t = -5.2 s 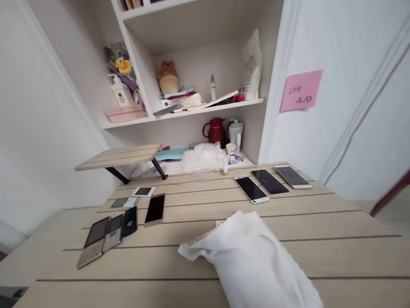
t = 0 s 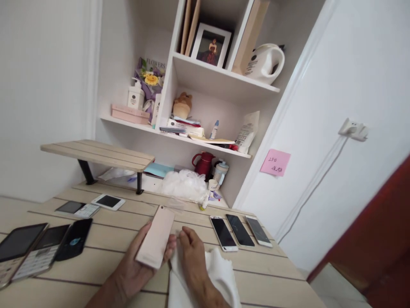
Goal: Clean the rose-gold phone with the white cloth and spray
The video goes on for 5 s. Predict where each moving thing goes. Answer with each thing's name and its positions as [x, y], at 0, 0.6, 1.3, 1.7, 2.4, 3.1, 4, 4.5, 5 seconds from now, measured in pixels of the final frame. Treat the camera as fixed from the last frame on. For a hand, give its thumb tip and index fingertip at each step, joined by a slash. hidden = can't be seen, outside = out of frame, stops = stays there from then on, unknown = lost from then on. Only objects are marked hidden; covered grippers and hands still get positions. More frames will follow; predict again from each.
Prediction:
rose-gold phone: [156, 237] [163, 233] [162, 229] [159, 226] [166, 228] [172, 232] [161, 223] [158, 225] [165, 234]
white cloth: [212, 276] [205, 285] [220, 274] stops
small spray bottle with yellow liquid: [204, 202] [204, 202] [200, 214] [195, 225] [190, 229] [188, 224] [173, 239] [175, 240] [191, 229]
left hand: [157, 227]/[170, 230] [163, 225]/[175, 224] [165, 224]/[176, 229] [159, 221]/[168, 222] [164, 221]/[175, 225] [167, 222]/[178, 233] [156, 221]/[165, 221] [156, 221]/[167, 224] [164, 226]/[175, 228]

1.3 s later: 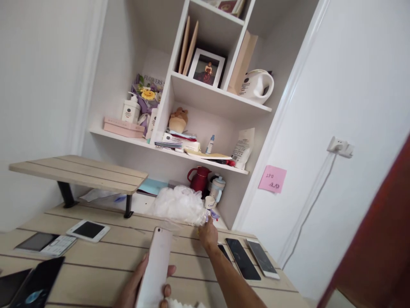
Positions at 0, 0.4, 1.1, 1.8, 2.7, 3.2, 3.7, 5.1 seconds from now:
rose-gold phone: [154, 269] [151, 266] [159, 268] [166, 274] [153, 260] [150, 266] [158, 279] [160, 279]
small spray bottle with yellow liquid: [199, 243] [194, 260] [189, 266] [186, 260] [168, 283] [171, 284] [189, 266] [176, 275]
left hand: [158, 260]/[171, 265] [151, 256]/[161, 255] [157, 257]/[170, 260] [160, 258]/[173, 272] [147, 256]/[158, 255] [147, 257]/[160, 260] [157, 264]/[169, 266] [162, 267]/[169, 270]

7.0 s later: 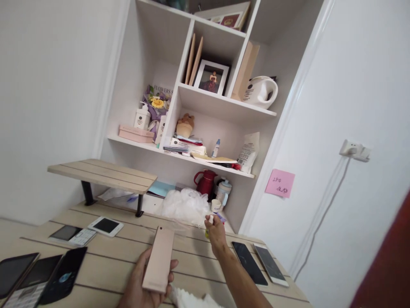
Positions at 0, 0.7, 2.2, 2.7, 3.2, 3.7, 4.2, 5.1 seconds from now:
rose-gold phone: [159, 259] [160, 260] [160, 258] [160, 258] [166, 265] [173, 272] [176, 275] [177, 280]
white cloth: [194, 300] [194, 300] [328, 298] [184, 283] [194, 298] outside outside outside

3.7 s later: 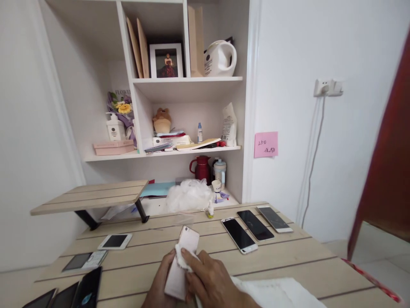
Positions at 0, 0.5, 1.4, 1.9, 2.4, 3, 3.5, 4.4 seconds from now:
rose-gold phone: [180, 263] [183, 264] [185, 268] [186, 268] [186, 259] [183, 262] [185, 259] [177, 256]
white cloth: [263, 292] [267, 295] [268, 294] [269, 295] [267, 295] [267, 298] [264, 300] [266, 298]
left hand: [182, 266]/[185, 255] [183, 262]/[187, 259] [180, 257]/[194, 267] [188, 268]/[190, 261] [183, 260]/[187, 258] [180, 256]/[186, 252] [181, 252]/[192, 262] [175, 248]/[184, 249]
right hand: [193, 273]/[183, 250] [193, 276]/[181, 257] [200, 265]/[191, 245] [200, 262]/[191, 245] [188, 290]/[178, 277] [198, 266]/[190, 251] [182, 307]/[172, 288] [197, 292]/[177, 275]

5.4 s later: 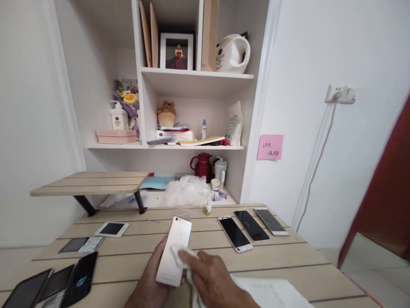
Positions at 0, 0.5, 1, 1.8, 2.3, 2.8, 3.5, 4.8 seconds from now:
rose-gold phone: [174, 251] [177, 258] [177, 259] [183, 271] [182, 267] [181, 264] [183, 268] [183, 263]
left hand: [171, 242]/[181, 244] [173, 244]/[187, 253] [175, 246]/[189, 255] [180, 249]/[195, 271] [181, 250]/[192, 264] [182, 249]/[189, 264] [183, 258]/[191, 263] [182, 255]/[189, 266]
right hand: [194, 272]/[179, 255] [202, 258]/[189, 241] [203, 257]/[189, 240] [200, 258]/[193, 230] [198, 260]/[195, 231] [196, 262]/[192, 234] [200, 257]/[196, 230] [199, 258]/[199, 229]

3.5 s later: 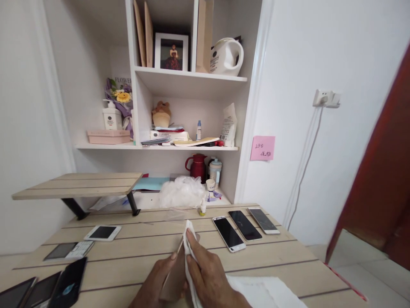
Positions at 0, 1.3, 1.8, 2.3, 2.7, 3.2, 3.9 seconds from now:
rose-gold phone: [176, 271] [175, 265] [173, 263] [171, 262] [168, 261] [167, 264] [167, 265]
right hand: [193, 259]/[189, 232] [192, 260]/[192, 231] [187, 267]/[182, 239] [192, 260]/[183, 236] [185, 266]/[180, 238] [189, 262]/[179, 245] [188, 263]/[179, 248]

